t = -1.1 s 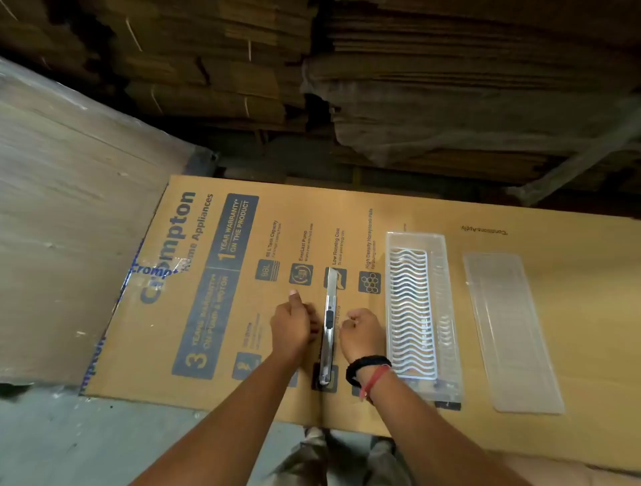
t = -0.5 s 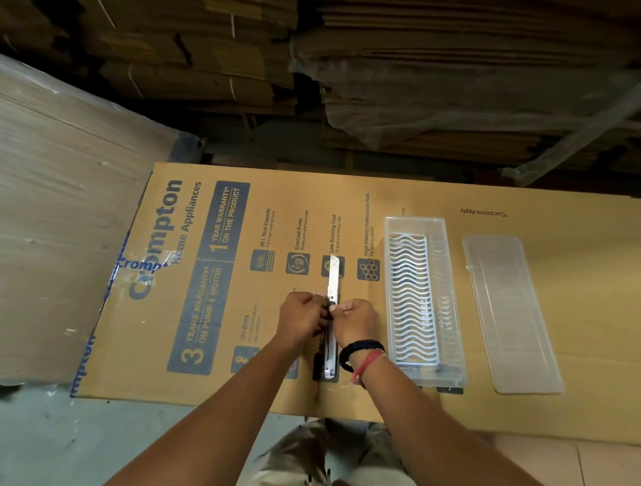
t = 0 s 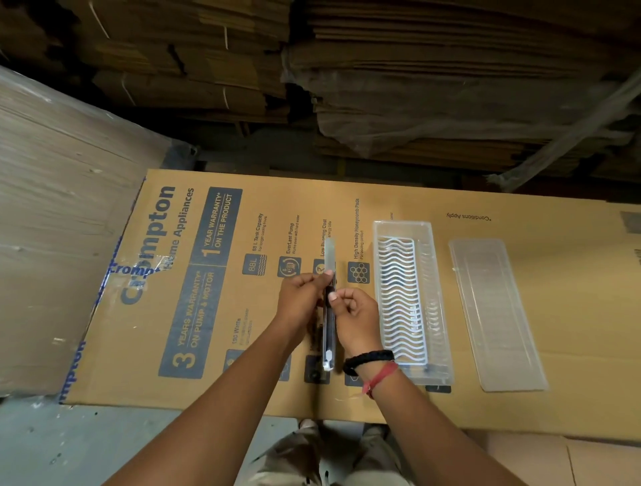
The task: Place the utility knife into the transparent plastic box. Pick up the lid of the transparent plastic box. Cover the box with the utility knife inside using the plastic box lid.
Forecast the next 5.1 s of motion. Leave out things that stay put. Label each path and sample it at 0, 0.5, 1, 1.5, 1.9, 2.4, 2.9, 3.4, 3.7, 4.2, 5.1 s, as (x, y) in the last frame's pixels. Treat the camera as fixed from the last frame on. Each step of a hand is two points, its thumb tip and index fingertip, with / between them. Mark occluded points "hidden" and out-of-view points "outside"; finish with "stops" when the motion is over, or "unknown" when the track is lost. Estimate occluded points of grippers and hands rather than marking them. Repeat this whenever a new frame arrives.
silver utility knife: (329, 305) (367, 292) (394, 297) (413, 308) (418, 314) (416, 308) (401, 299) stops
translucent plastic lid: (496, 312) (496, 312) (496, 312) (496, 312) (496, 312) (496, 312) (496, 312) (496, 312) (490, 311) (497, 299) (410, 297)
left hand: (332, 272)/(334, 289) (373, 253)/(376, 269) (400, 250)/(404, 265) (411, 294)/(408, 289) (417, 300)/(414, 292) (410, 295)/(407, 279) (386, 297)/(384, 285) (381, 292)/(377, 284) (384, 292)/(379, 285) (380, 277)/(376, 286) (385, 295)/(376, 304)
right hand: (330, 294)/(329, 298) (371, 286)/(364, 288) (393, 325)/(399, 312) (416, 330)/(423, 317) (421, 331)/(427, 323) (408, 321)/(418, 329) (404, 309)/(406, 304) (467, 294)/(479, 279) (463, 336)/(502, 299) (469, 318)/(506, 290) (379, 320)/(419, 290)

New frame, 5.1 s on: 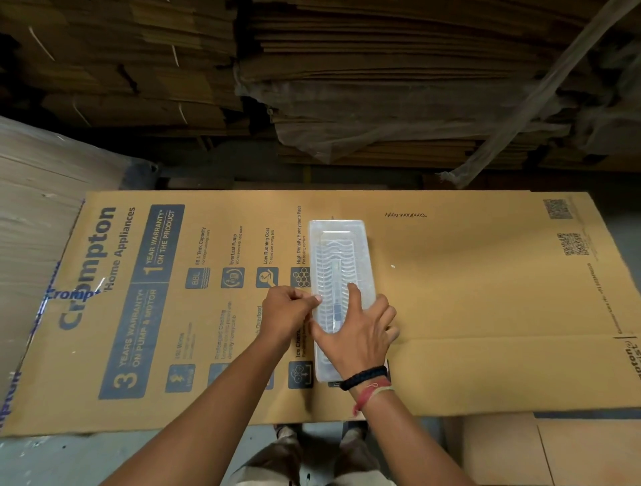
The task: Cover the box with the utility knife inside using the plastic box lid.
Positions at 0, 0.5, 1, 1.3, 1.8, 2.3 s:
left hand: (319, 297)/(312, 306) (318, 300)/(312, 303) (319, 300)/(318, 305) (317, 302)/(320, 309) (312, 245)/(314, 257) (315, 222)/(310, 234)
right hand: (311, 322)/(351, 290) (374, 350)/(375, 353) (378, 362)/(380, 363) (376, 362)/(380, 364) (372, 250)/(370, 253) (359, 224)/(360, 232)

